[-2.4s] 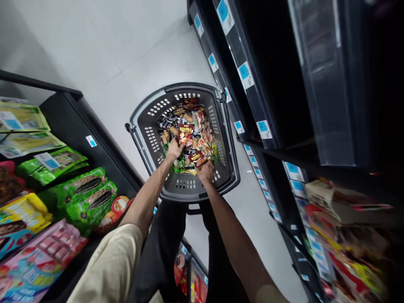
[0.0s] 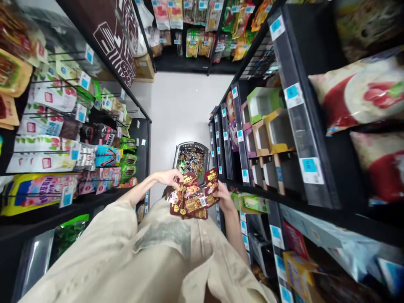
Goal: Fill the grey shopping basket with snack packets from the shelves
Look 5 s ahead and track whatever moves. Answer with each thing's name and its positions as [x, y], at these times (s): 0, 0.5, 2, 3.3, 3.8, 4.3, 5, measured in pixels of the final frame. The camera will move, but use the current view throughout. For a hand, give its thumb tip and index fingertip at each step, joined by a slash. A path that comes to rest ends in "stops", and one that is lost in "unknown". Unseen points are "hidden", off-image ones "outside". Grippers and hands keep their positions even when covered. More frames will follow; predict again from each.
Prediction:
bunch of maroon snack packets: [193, 198] [184, 200] [178, 260] outside outside outside outside
left hand: [181, 193]/[176, 185] [172, 190]/[171, 187] [180, 248]/[181, 234] outside outside outside outside
right hand: [212, 194]/[208, 181] [218, 203]/[218, 192] [193, 270]/[195, 257] outside outside outside outside

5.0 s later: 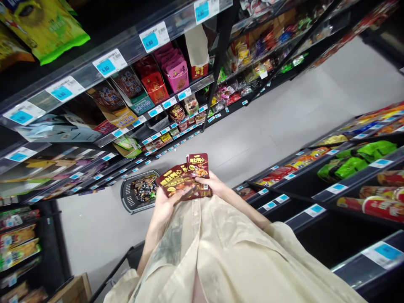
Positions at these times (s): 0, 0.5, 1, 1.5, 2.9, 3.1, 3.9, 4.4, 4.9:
bunch of maroon snack packets: [188, 178] [199, 168] [195, 166] [176, 180] [167, 191] [172, 188] [182, 188] [183, 179] [183, 180]
left hand: [185, 189]/[180, 178] [192, 180]/[194, 159] [200, 170]/[189, 155] [167, 180]/[172, 167] [160, 182]/[172, 177] [156, 187]/[167, 178] [168, 189]/[182, 179] [183, 184]/[176, 169] [185, 184]/[192, 180]
right hand: [195, 179]/[195, 171] [192, 179]/[191, 168] [189, 191]/[187, 175] [193, 185]/[191, 174] [183, 217]/[179, 207] [187, 181]/[189, 166] [204, 180]/[192, 176] [190, 186]/[192, 174] [189, 185]/[190, 177]

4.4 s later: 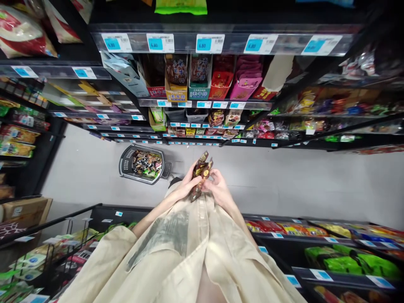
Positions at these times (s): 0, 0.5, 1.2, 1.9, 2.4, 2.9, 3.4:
bunch of maroon snack packets: [201, 173] [202, 174] [201, 186] [202, 183] [202, 182] [208, 178] [214, 181]
left hand: [199, 178]/[197, 162] [202, 179]/[206, 180] [197, 182]/[209, 178] [194, 185]/[208, 179] [192, 177]/[203, 172] [204, 171]/[216, 172] [214, 176]/[227, 178]
right hand: [206, 183]/[209, 175] [206, 182]/[209, 176] [191, 164]/[191, 168] [193, 175]/[190, 168] [193, 164]/[185, 165] [197, 158]/[197, 161] [227, 188]/[211, 174]

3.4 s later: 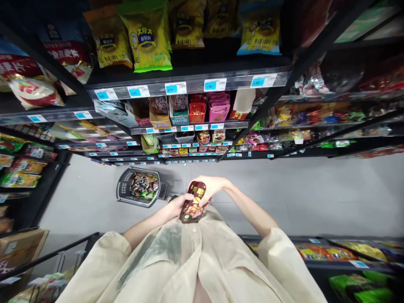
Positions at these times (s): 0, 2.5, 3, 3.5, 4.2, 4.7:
bunch of maroon snack packets: [193, 203] [223, 140] [220, 134] [214, 138] [208, 143] [204, 142]
left hand: [193, 198]/[209, 199] [226, 138]/[228, 141] [210, 145]/[209, 141] [214, 144]/[211, 142] [206, 148]/[208, 149] [207, 148]/[209, 150]
right hand: [202, 210]/[190, 196] [224, 143]/[222, 136] [222, 136]/[221, 132] [216, 140]/[214, 137] [211, 143]/[207, 139] [208, 142]/[202, 139]

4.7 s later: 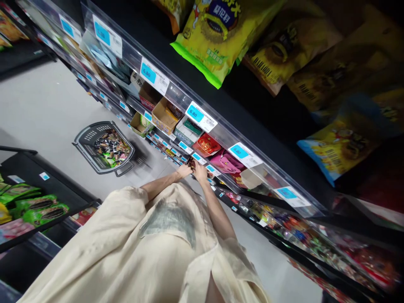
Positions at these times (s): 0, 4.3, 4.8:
left hand: [189, 171]/[190, 174] [92, 203]/[93, 200] unknown
right hand: [195, 169]/[193, 160] [117, 207]/[120, 208] [91, 184]/[89, 181]

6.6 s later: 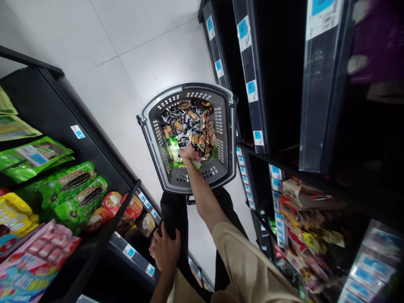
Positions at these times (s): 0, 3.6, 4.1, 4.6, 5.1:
bunch of small black snack packets: [185, 146] outside outside outside outside

